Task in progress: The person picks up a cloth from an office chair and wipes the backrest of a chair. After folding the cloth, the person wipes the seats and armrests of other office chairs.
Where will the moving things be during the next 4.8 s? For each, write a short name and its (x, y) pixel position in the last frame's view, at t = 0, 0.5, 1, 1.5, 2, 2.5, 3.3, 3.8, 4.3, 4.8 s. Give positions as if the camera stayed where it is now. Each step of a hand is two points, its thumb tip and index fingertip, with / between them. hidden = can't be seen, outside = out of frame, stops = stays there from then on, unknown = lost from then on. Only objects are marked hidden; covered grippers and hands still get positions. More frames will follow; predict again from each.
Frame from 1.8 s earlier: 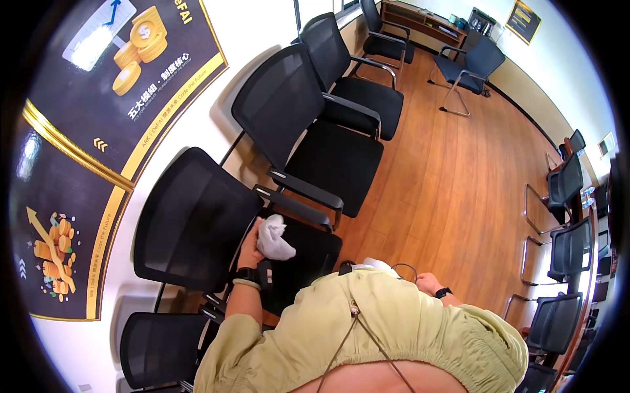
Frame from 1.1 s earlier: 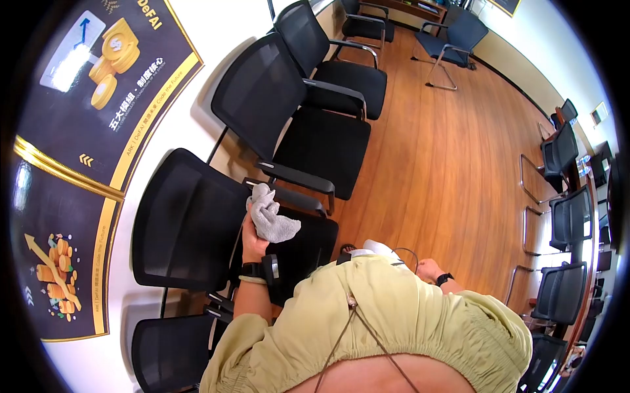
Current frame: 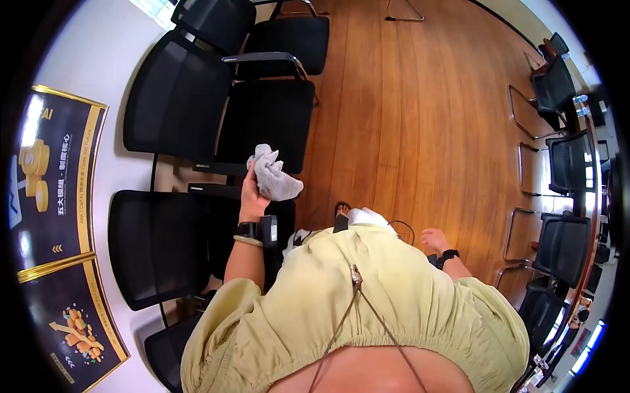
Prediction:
light gray cloth: (274, 175) (292, 159) (287, 60) (309, 122) (293, 75) (310, 130) (213, 86) (342, 109) (227, 133) (283, 142)
left hand: (250, 161)/(264, 154) (289, 148)/(293, 149) (286, 58)/(288, 55) (299, 125)/(300, 124) (280, 75)/(277, 75) (309, 136)/(305, 137) (231, 64)/(229, 69) (329, 104)/(333, 103) (235, 124)/(239, 126) (261, 135)/(266, 133)
right hand: (424, 234)/(420, 233) (424, 233)/(422, 232) (427, 169)/(424, 169) (445, 170)/(441, 171) (447, 94)/(443, 97) (450, 104)/(448, 107) (440, 101)/(436, 102) (427, 108)/(425, 109) (388, 109)/(386, 109) (390, 132)/(385, 129)

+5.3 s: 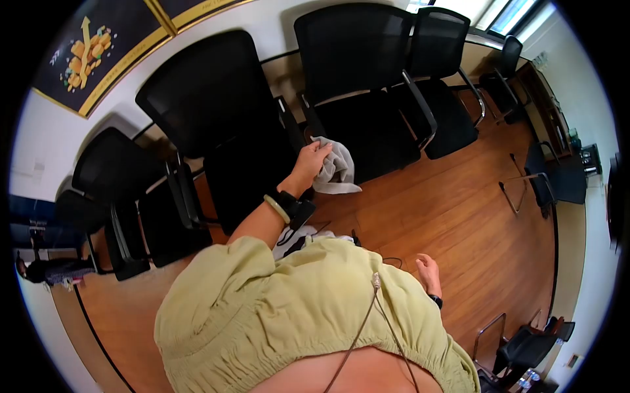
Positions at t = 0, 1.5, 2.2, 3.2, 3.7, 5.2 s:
light gray cloth: (336, 166) (517, 190) (540, 155) (556, 147) (552, 117) (535, 98)
left hand: (330, 146)/(335, 148) (522, 177)/(522, 182) (549, 151)/(548, 158) (565, 144)/(564, 148) (554, 107)/(554, 110) (532, 90)/(532, 90)
right hand: (417, 260)/(418, 255) (484, 239)/(484, 235) (531, 161)/(532, 158) (551, 156)/(551, 153) (554, 130)/(553, 127) (539, 111)/(537, 107)

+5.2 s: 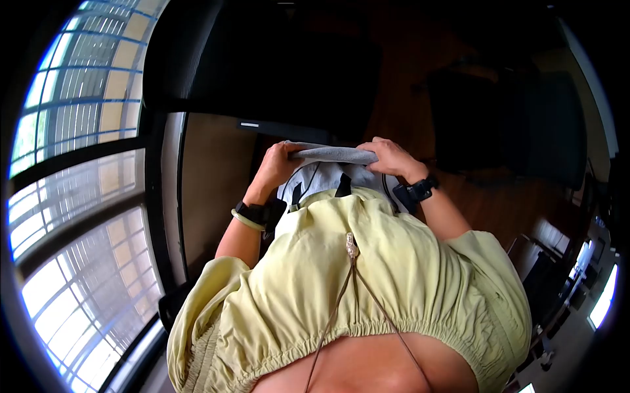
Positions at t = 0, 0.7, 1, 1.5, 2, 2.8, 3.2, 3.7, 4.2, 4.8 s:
light gray cloth: (332, 155) (292, 102) (291, 105) (291, 129) (289, 129) (295, 129) stops
left hand: (303, 162)/(305, 148) (247, 93)/(250, 88) (245, 105)/(249, 100) (261, 141)/(270, 128) (268, 154)/(283, 137) (269, 156)/(285, 137) stops
right hand: (371, 163)/(359, 151) (354, 120)/(347, 110) (339, 129)/(334, 120) (323, 150)/(320, 138) (323, 148)/(322, 140) (327, 146)/(342, 154) (331, 150)/(332, 149) (338, 141)/(339, 125) (352, 153)/(354, 145) (327, 150)/(326, 145)

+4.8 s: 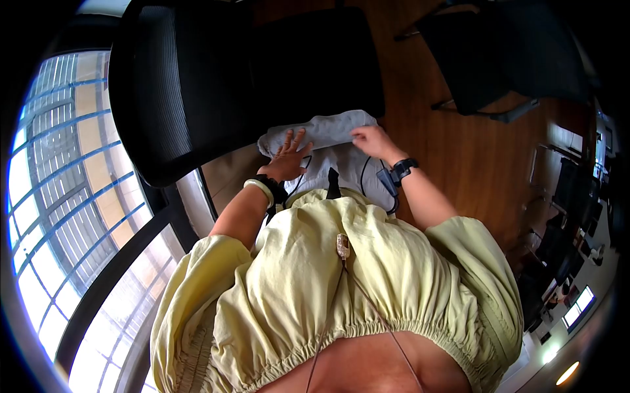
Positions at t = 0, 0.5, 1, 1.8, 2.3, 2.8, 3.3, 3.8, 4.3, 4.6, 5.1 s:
light gray cloth: (319, 131) (322, 132) (322, 132) (321, 133) (320, 133) (320, 133) (320, 133) (306, 134) (319, 134) (322, 138) (322, 131)
right hand: (357, 141)/(352, 135) (376, 123)/(373, 104) (352, 157)/(336, 137) unknown

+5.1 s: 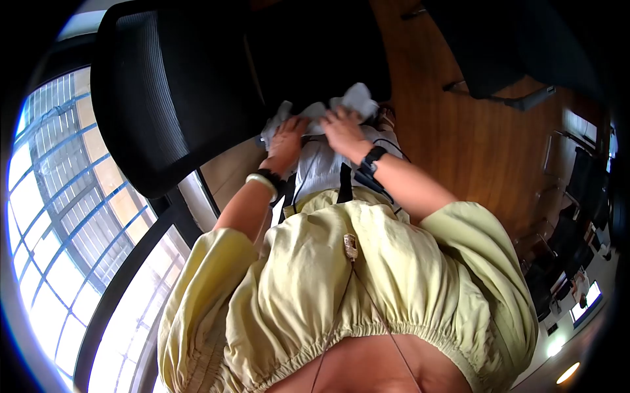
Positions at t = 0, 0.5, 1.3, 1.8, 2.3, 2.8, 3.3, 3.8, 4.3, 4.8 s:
light gray cloth: (317, 116) (321, 120) (414, 124) (420, 95) (441, 4) outside outside outside outside outside
left hand: (300, 137)/(308, 118) (320, 141)/(333, 121) (411, 126)/(405, 117) (418, 79)/(412, 80) outside outside outside outside outside outside
right hand: (331, 130)/(323, 120) (350, 125)/(338, 116) (423, 107)/(412, 104) (434, 78)/(428, 75) (497, 38)/(493, 35) (468, 4)/(463, 5) outside outside outside outside

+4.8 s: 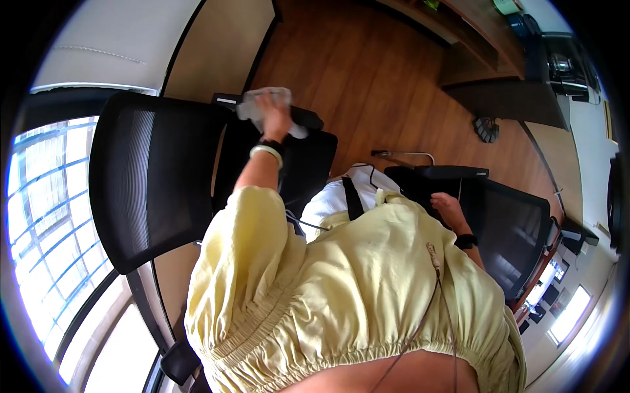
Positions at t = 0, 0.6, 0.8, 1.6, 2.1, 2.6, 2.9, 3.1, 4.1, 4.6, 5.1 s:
light gray cloth: (268, 108) (231, 100) (232, 102) (234, 101) (278, 110) (293, 118) (295, 114) (303, 105) (428, 175) (484, 171) (423, 189)
left hand: (288, 107)/(285, 94) (238, 90)/(237, 87) (244, 91)/(240, 92) (241, 89)/(236, 86) (308, 118)/(310, 107) (327, 130)/(326, 128) (327, 127)/(328, 123) (312, 117)/(321, 114) (388, 157)/(388, 155) (356, 183)/(355, 183) (374, 180)/(370, 179)
right hand: (434, 201)/(431, 197) (435, 215)/(433, 210) (439, 214)/(437, 210) (437, 211)/(436, 205) (431, 206)/(429, 200) (432, 216)/(432, 210) (431, 226)/(430, 219) (432, 222)/(431, 216) (442, 174)/(442, 168) (472, 170)/(471, 163) (433, 189)/(429, 185)

